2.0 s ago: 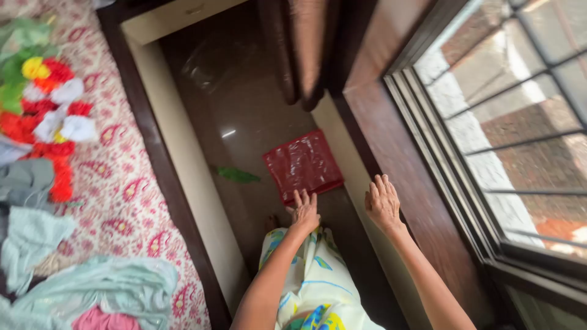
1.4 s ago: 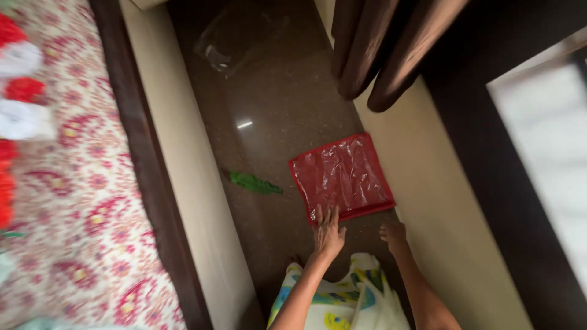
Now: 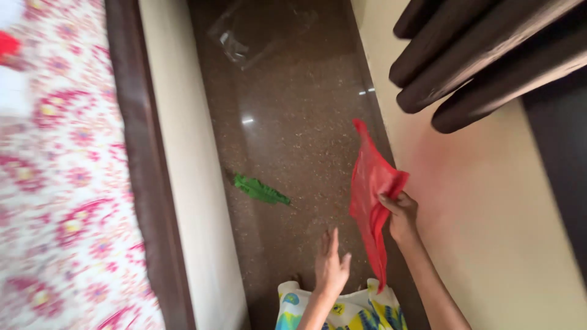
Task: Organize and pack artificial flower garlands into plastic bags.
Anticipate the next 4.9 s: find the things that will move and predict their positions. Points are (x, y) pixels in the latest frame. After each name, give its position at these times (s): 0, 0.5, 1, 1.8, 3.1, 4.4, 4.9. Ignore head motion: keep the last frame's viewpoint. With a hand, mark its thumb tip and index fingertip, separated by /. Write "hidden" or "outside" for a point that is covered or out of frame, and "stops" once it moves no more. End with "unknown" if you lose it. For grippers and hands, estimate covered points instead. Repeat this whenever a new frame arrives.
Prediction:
red zippered storage bag with clear front: (374, 197) (363, 245) outside outside outside outside outside
left hand: (348, 256)/(333, 229) (380, 262)/(372, 248) (406, 310)/(381, 271) (376, 243)/(365, 221) outside outside outside
right hand: (383, 197)/(385, 192) (372, 271)/(367, 263) (419, 326)/(411, 315) (486, 237)/(493, 231) outside outside outside

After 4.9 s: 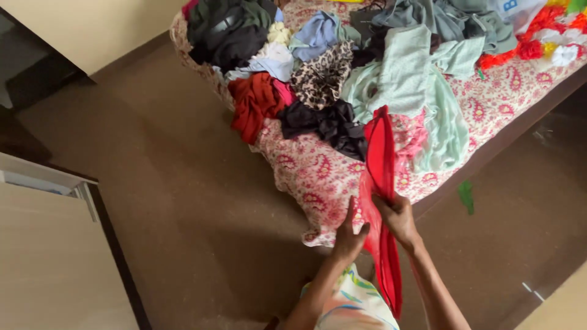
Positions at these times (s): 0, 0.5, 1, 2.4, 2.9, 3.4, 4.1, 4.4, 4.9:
red zippered storage bag with clear front: (381, 202) (369, 202) (442, 275) outside outside outside outside outside outside
left hand: (370, 225)/(351, 196) (403, 238)/(379, 197) (435, 241)/(422, 226) (454, 315)/(448, 297) outside outside outside (582, 100)/(580, 89) (532, 47)/(526, 36)
right hand: (377, 199)/(374, 193) (408, 186)/(403, 182) (434, 250)/(433, 243) outside outside outside outside outside outside

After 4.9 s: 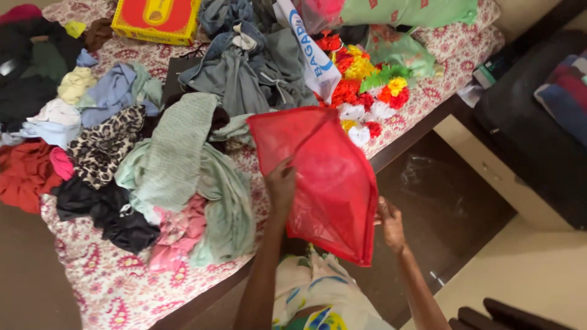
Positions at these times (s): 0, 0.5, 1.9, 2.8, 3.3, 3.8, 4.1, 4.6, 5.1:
red zippered storage bag with clear front: (321, 179) (252, 124) (246, 73) (217, 106) stops
white, red and orange flower garland: (360, 117) (360, 117) (360, 117) (338, 108) (334, 128) (335, 125) (338, 113) (336, 109) (322, 101)
yellow and red flower garland: (371, 77) (371, 77) (371, 77) (361, 68) (363, 77) (361, 81) (371, 50) (375, 55) (375, 55)
left hand: (292, 168)/(290, 156) (247, 110)/(241, 103) (265, 29)/(260, 23) (336, 125)/(318, 120) (344, 143)/(314, 144) (343, 138)/(327, 146) (349, 127)/(330, 134) (338, 124)/(331, 129) (322, 127)/(315, 128)
right hand: (381, 200)/(370, 199) (371, 158)/(365, 161) (400, 103)/(395, 106) (369, 74)/(367, 78) (361, 117)/(350, 92) (369, 75)/(370, 73) (362, 77)/(361, 51) (366, 104)/(351, 91) (333, 91)/(332, 91)

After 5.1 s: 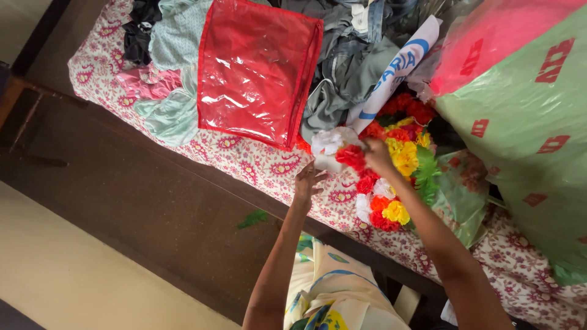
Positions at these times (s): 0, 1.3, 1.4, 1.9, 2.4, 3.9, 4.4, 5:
white, red and orange flower garland: (338, 148) (393, 191) (404, 200) (397, 214) (336, 195) (294, 97) (275, 82) (254, 94)
yellow and red flower garland: (398, 170) (429, 152) (446, 157) (464, 188) (430, 195) (384, 130) stops
large green plastic bag with pink contents: (518, 115) (518, 115) (518, 115) (518, 115) (518, 115) (518, 115) outside outside
white bag with blue lettering: (394, 73) (394, 73) (394, 73) (394, 73) (394, 73) (394, 73) (394, 73) (352, 37)
left hand: (314, 169)/(316, 162) (377, 202)/(378, 197) (390, 219)/(391, 206) (381, 229)/(384, 217) (331, 204)/(333, 188) (281, 116)/(281, 109) (262, 118)/(246, 104) (343, 119)/(346, 100)
right hand: (355, 149)/(357, 148) (408, 196)/(403, 189) (431, 202)/(426, 196) (422, 195)/(416, 194) (383, 166)/(375, 173) (361, 142)/(357, 151) (394, 79)/(397, 61) outside

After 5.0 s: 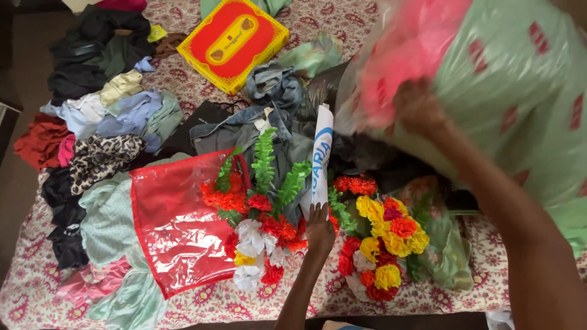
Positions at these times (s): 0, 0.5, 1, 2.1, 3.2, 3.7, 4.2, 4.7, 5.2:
yellow and red flower garland: (383, 243) (383, 243) (383, 243) (383, 243) (383, 243) (383, 243) (383, 243) (378, 280) (371, 272)
large green plastic bag with pink contents: (477, 87) (492, 71) (400, 142) stops
black plastic bag: (381, 158) (381, 158) (402, 140) (441, 133) (414, 162) (250, 173) (231, 175) (208, 171) (208, 171)
white bag with blue lettering: (319, 160) (325, 173) (333, 175) (322, 212) stops
left hand: (327, 221)/(324, 204) (343, 227)/(332, 201) (321, 215)/(316, 193) (364, 184)/(334, 165) (350, 196)/(362, 177) (283, 213)/(276, 204) (282, 256)/(274, 248) (261, 281)/(235, 278) (336, 293)/(312, 274)
right hand: (400, 110)/(404, 93) (462, 106)/(477, 95) (395, 154)/(391, 147) (562, 40)/(560, 30) unknown

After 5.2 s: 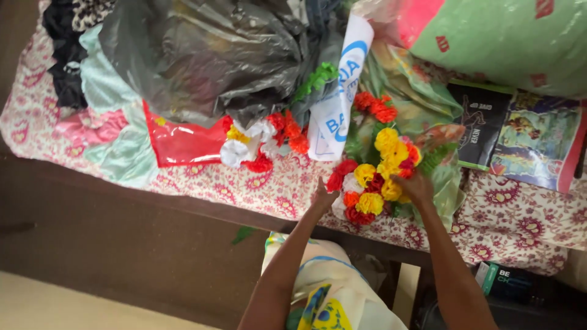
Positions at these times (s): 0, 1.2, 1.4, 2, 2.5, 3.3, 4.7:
yellow and red flower garland: (378, 176) (412, 82) (370, 76) stops
long green artificial fern leaf: hidden (427, 159) (427, 159) (425, 151) (426, 116) (267, 135) (245, 67)
left hand: (340, 191)/(318, 172) (366, 118)/(346, 92) (342, 114)/(312, 85) (338, 173)/(335, 163) (330, 179)/(327, 170) (281, 201)/(274, 193) (292, 123)/(269, 111)
right hand: (393, 175)/(406, 166) (468, 89)/(464, 82) (427, 93)/(435, 84) (408, 165)/(415, 167) (401, 138)/(400, 138) (292, 142)/(290, 137) (300, 78)/(301, 84)

